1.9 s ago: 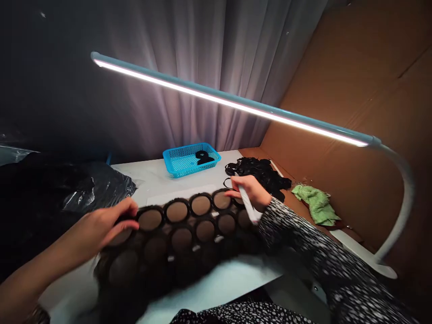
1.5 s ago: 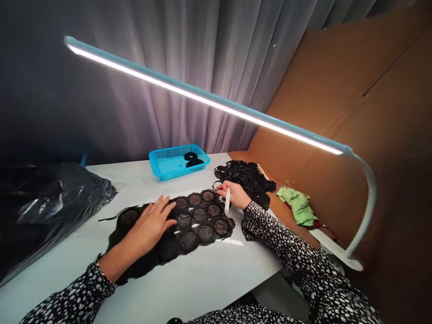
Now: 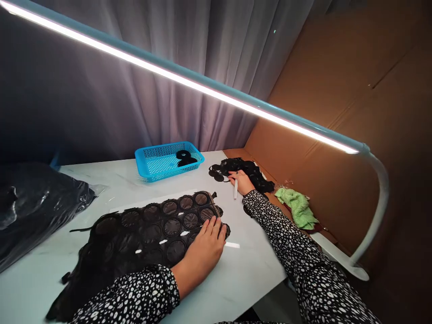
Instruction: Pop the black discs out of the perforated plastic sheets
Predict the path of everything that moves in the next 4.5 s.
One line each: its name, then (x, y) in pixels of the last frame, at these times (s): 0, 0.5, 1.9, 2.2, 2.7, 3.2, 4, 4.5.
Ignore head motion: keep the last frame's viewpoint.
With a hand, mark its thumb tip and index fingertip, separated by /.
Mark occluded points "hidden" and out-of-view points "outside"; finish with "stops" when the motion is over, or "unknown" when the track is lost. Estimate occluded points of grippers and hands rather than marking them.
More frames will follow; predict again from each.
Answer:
black perforated plastic sheet: (145, 245) (150, 245) (167, 230) (162, 234) (161, 233) (161, 235) (164, 233) (164, 233)
slim white craft knife: (236, 189) (216, 201) (234, 173) (229, 188) (224, 185) (221, 209) (233, 202) (234, 202)
left hand: (223, 240)/(225, 227) (220, 241)/(224, 241) (208, 246)/(208, 217) (221, 235)/(217, 213) (218, 235)/(220, 217) (219, 236)/(223, 222) (218, 247)/(218, 224) (218, 247)/(219, 225)
right hand: (230, 178)/(226, 179) (209, 194)/(209, 194) (232, 164)/(223, 171) (212, 194)/(217, 194) (212, 197)/(216, 197) (211, 204)/(211, 206) (219, 211)/(226, 214) (218, 214)/(225, 216)

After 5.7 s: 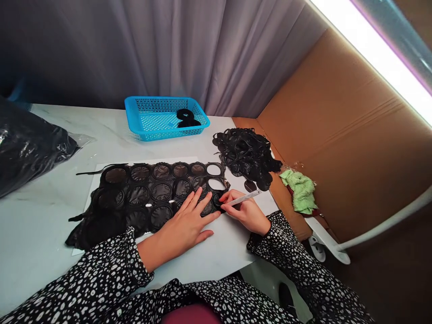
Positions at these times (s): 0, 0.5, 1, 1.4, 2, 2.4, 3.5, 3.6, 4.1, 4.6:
slim white craft knife: (243, 198) (268, 182) (227, 204) (225, 205) (244, 173) (218, 179) (209, 171) (213, 164) (211, 161) (233, 141)
left hand: (211, 231)/(222, 213) (208, 234)/(217, 212) (194, 243)/(202, 220) (193, 244)/(202, 220) (194, 233)/(200, 208) (189, 220)/(197, 201) (196, 202)/(194, 181) (195, 203)/(194, 182) unknown
right hand: (221, 207)/(228, 213) (246, 173)/(245, 177) (205, 211)/(213, 217) (203, 211)/(211, 217) (231, 166)/(228, 168) (199, 190)/(207, 194) (196, 174)/(196, 176) (195, 174)/(197, 177) (196, 172)/(200, 176) (224, 143)/(222, 147)

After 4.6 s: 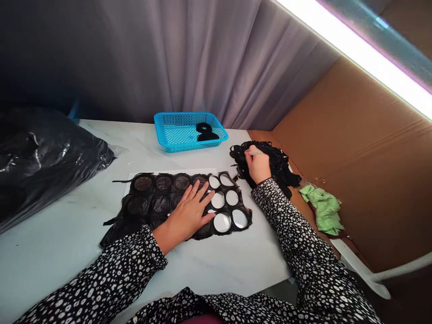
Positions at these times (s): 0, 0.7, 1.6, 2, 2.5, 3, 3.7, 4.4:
slim white craft knife: (253, 153) (213, 176) (216, 205) (218, 197) (241, 174) (226, 219) (216, 251) (198, 218)
black plastic disc: hidden (200, 205) (198, 203) (199, 204) (224, 172) hidden hidden hidden
left hand: (215, 214)/(215, 193) (196, 216)/(196, 194) (195, 234)/(198, 214) (194, 240)/(198, 216) (194, 238)/(197, 215) (191, 259)/(197, 234) (189, 259)/(197, 236) (169, 268)/(175, 241)
right hand: (243, 155)/(241, 158) (199, 187)/(204, 190) (203, 202)/(200, 204) (200, 208)/(203, 211) (230, 172)/(226, 176) (202, 230)/(204, 235) (198, 236)/(199, 241) (177, 229)/(180, 232)

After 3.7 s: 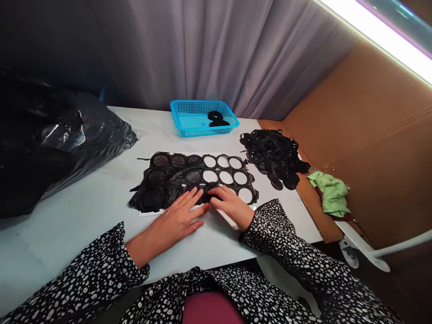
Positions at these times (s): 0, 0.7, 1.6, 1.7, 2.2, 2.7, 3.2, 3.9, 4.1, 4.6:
slim white craft knife: (226, 217) (210, 188) (204, 206) (205, 221) (215, 163) (206, 169) (201, 191) (205, 154) (203, 153) (201, 153)
left hand: (203, 222)/(209, 205) (186, 226)/(190, 207) (183, 227)/(188, 211) (183, 227)/(188, 211) (183, 211)/(188, 202) (185, 207)/(189, 190) (184, 208)/(189, 191) (187, 187)/(188, 172) stops
right hand: (210, 204)/(210, 209) (193, 196)/(195, 199) (190, 207)/(192, 210) (190, 208)/(189, 211) (209, 162)/(209, 167) (190, 183)/(195, 185) (198, 177)/(195, 180) (190, 164)/(194, 167) stops

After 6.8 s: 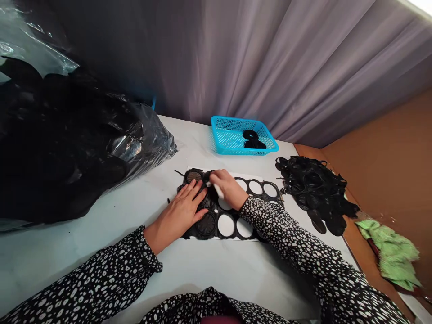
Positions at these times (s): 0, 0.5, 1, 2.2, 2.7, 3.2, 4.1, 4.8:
slim white craft knife: (218, 190) (207, 170) (205, 169) (225, 194) (224, 192) (251, 168) (200, 188) hidden
black plastic disc: hidden hidden hidden (208, 202) (207, 202) (230, 174) hidden hidden
left hand: (208, 207)/(207, 190) (197, 210)/(193, 193) (197, 210)/(194, 193) (199, 231)/(207, 214) (200, 231)/(208, 213) (198, 231)/(208, 212) (188, 233)/(193, 217) (187, 234)/(192, 220)
right hand: (215, 179)/(212, 182) (194, 177)/(195, 180) (192, 181)/(197, 184) (208, 205)/(213, 208) (207, 205)/(211, 208) (233, 169)/(234, 175) (185, 204)/(190, 204) (185, 208)/(186, 211)

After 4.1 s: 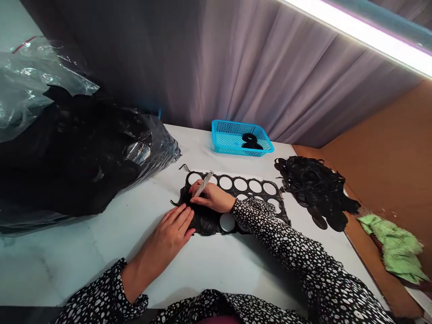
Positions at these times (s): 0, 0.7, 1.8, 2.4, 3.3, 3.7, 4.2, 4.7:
slim white craft knife: (203, 186) hidden hidden (282, 197) (227, 211) (228, 220) (209, 208) (203, 212)
left hand: (193, 227)/(197, 213) (192, 228)/(197, 216) (198, 178)/(198, 171) (208, 215)/(211, 208) (208, 251)/(210, 235) (206, 251)/(209, 235) (195, 254)/(194, 234) (192, 254)/(192, 237)
right hand: (190, 201)/(194, 201) (189, 205)/(191, 208) (301, 174)/(300, 177) (259, 200)/(258, 203) (210, 226)/(215, 228) (221, 204)/(219, 206) (194, 220)/(195, 222) (189, 229)/(193, 227)

